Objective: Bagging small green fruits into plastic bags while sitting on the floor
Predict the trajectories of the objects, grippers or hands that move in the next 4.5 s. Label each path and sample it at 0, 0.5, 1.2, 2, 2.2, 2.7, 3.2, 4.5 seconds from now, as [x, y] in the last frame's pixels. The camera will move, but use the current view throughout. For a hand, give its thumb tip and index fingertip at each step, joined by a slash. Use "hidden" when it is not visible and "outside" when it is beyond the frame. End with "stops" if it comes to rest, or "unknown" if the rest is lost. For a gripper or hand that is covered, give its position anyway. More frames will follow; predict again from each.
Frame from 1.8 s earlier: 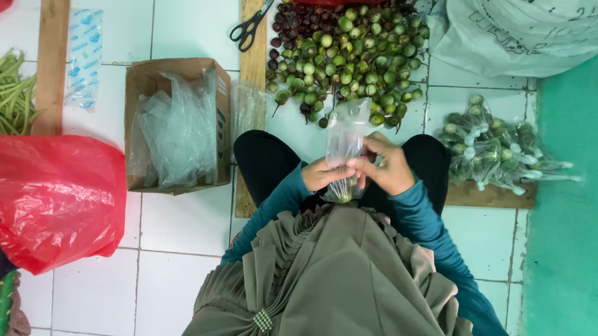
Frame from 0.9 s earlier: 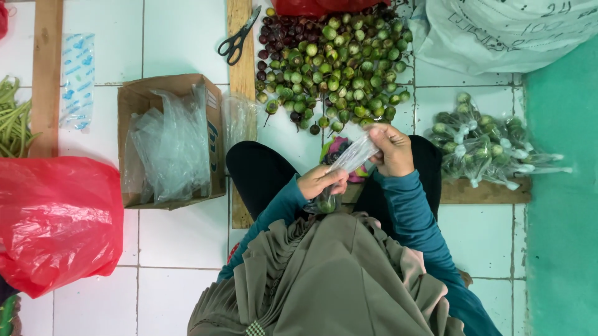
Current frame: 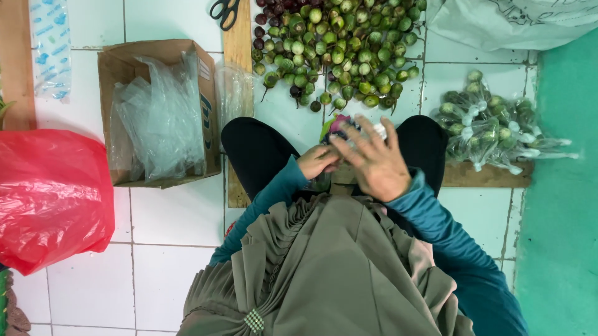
clear plastic bag of green fruits: [336, 154] [314, 153] [320, 161] [323, 168] [316, 166] [323, 156] [320, 155] [359, 145]
left hand: [342, 154]/[339, 166] [311, 149]/[311, 164] [322, 160]/[318, 172] [331, 167]/[335, 148] [320, 149]/[323, 131] [320, 147]/[315, 145] [321, 148]/[317, 147] [353, 150]/[355, 132]
right hand: [353, 153]/[330, 136] [403, 129]/[397, 127] [369, 156]/[364, 149] [329, 147]/[327, 149] [325, 148]/[324, 149] [324, 148]/[324, 145] [321, 145]/[322, 137] [361, 135]/[363, 132]

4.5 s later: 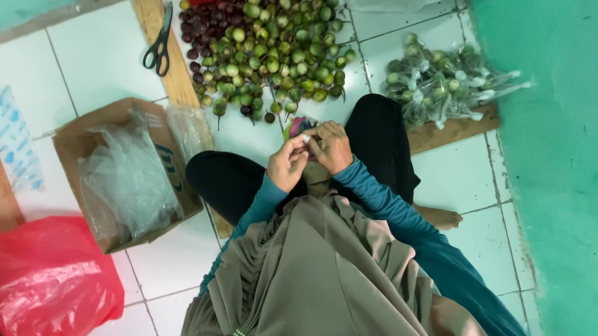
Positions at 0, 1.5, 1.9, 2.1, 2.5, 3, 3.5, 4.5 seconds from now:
clear plastic bag: hidden hidden hidden hidden [183, 129] [172, 126] [163, 94] [254, 155]
pink patterned cloth: [302, 130] [302, 130] [302, 130] [302, 130] [302, 130] [302, 130] [302, 130] [306, 144]
left hand: [304, 153]/[301, 136] [371, 97]/[374, 81] [254, 117]/[249, 101] [209, 140]/[200, 133] [194, 149]/[185, 148] [187, 148]/[161, 141] [187, 135]/[182, 135] [289, 169]/[285, 166]
right hand: [306, 137]/[307, 134] [395, 78]/[387, 71] [258, 102]/[248, 99] [214, 132]/[205, 131] [200, 139]/[196, 135] [184, 131]/[189, 128] [178, 86]/[174, 90] [307, 130]/[316, 125]

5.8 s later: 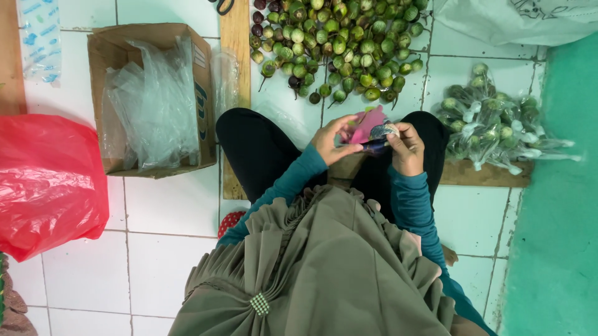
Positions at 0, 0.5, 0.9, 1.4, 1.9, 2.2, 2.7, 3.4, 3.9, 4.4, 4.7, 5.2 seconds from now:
pink patterned cloth: [369, 133] [367, 134] [376, 144] [377, 155] [374, 139] [393, 155] [412, 152] [347, 154] [336, 132] [340, 124] [344, 123] [347, 127]
small green fruit: hidden hidden hidden hidden hidden hidden hidden [335, 111] [332, 92] [332, 84] [333, 88] [336, 100]
left hand: [362, 148]/[356, 117] [366, 118]/[366, 115] [375, 116]/[382, 113] [406, 135]/[410, 136] [410, 84]/[408, 84] [339, 73]/[339, 67] [330, 90]/[328, 78] [336, 117]/[334, 99] [330, 96]/[326, 92] [330, 91]/[326, 83] [331, 91]/[332, 81] [341, 106]/[332, 88]
right hand: [389, 132]/[394, 126] [397, 142]/[405, 137] [397, 155]/[390, 155] [394, 152]/[391, 164] [384, 149]/[383, 155] [418, 153]/[419, 155] [440, 158]/[443, 151] [348, 144]/[352, 147] [336, 129]/[331, 120] [344, 122]/[337, 111] [342, 122]/[338, 111] [345, 128]/[342, 121]

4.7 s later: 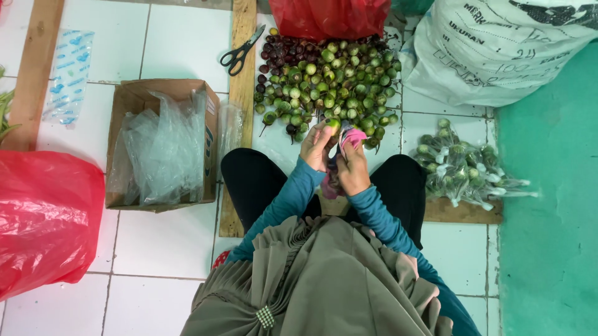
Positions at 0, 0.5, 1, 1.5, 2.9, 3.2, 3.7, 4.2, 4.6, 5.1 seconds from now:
pink patterned cloth: [343, 152] [345, 157] [346, 162] [342, 172] [341, 167] [343, 162] [342, 164] stops
small green fruit: [333, 125] [334, 137] [336, 150] [336, 160] [325, 157] [330, 158] [333, 154] [331, 159] stops
left hand: [331, 127]/[331, 121] [338, 141]/[330, 128] [337, 155]/[334, 143] [341, 165]/[335, 148] [331, 163]/[327, 143] [336, 162]/[333, 145] [332, 163]/[332, 143] [336, 162]/[332, 147] [334, 170]/[332, 153] [335, 168]/[332, 149]
right hand: [340, 154]/[337, 145] [343, 159]/[340, 153] [345, 169]/[345, 161] [346, 166]/[343, 161] [335, 166]/[338, 178] [341, 155]/[344, 168] [342, 157]/[346, 170] [338, 161]/[343, 172] [336, 161]/[344, 171] [337, 166]/[344, 175]

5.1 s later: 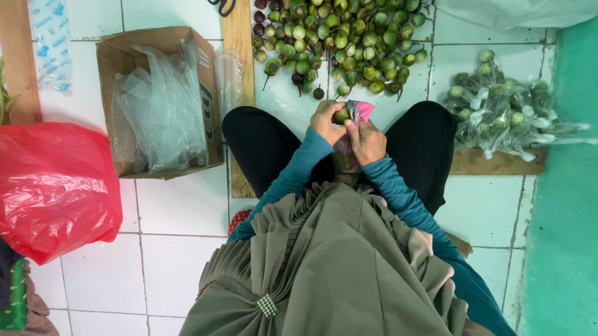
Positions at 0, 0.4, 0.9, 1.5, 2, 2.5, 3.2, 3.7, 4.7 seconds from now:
clear plastic bag: [288, 109] [288, 109] [288, 109] [288, 109] [288, 109] [288, 109] [288, 109] [308, 119] [334, 144]
pink patterned cloth: [355, 123] [356, 119] [356, 132] [349, 132] [352, 131] [366, 128] [380, 149] [378, 155] [356, 143]
small green fruit: [342, 115] [345, 117] [346, 107] [337, 106] [336, 115] [347, 127] [385, 138] [379, 145] hidden
left hand: [347, 122]/[343, 101] [350, 122]/[346, 102] [353, 116]/[348, 93] [333, 104]/[339, 109] [337, 108]/[338, 111] [349, 117]/[349, 123] [334, 142]/[324, 126] [326, 128]/[324, 128] [342, 138]/[342, 133]
right hand: [348, 123]/[356, 131] [352, 114]/[360, 116] [354, 127]/[361, 129] [354, 133]/[353, 129] [355, 128]/[352, 130] [353, 133]/[364, 139] [379, 139]/[391, 143] [382, 145]/[388, 140] [345, 137]/[362, 141]

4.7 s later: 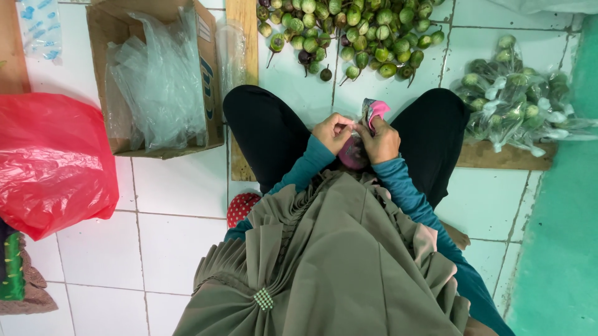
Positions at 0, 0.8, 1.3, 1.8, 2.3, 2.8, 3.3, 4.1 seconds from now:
clear plastic bag: [345, 135] [324, 109] [337, 124] stops
pink patterned cloth: [364, 133] [376, 141] [385, 133] [384, 132] [370, 90] [370, 93] [369, 100] [369, 100]
small green fruit: hidden hidden hidden [321, 41] [354, 75] [358, 74] [355, 76] [360, 78]
left hand: [350, 127]/[351, 122] [307, 108]/[312, 101] [311, 49]/[307, 38] [323, 37]/[320, 31] [356, 79]/[354, 62] [359, 77]/[355, 60] [358, 79]/[355, 58] [361, 78]/[360, 61]
right hand: [354, 126]/[370, 131] [388, 121]/[391, 124] [401, 121]/[402, 126] [395, 117]/[399, 119] [363, 96]/[366, 92] [371, 94]/[373, 80] [368, 99]/[368, 92] [369, 90]/[367, 83]

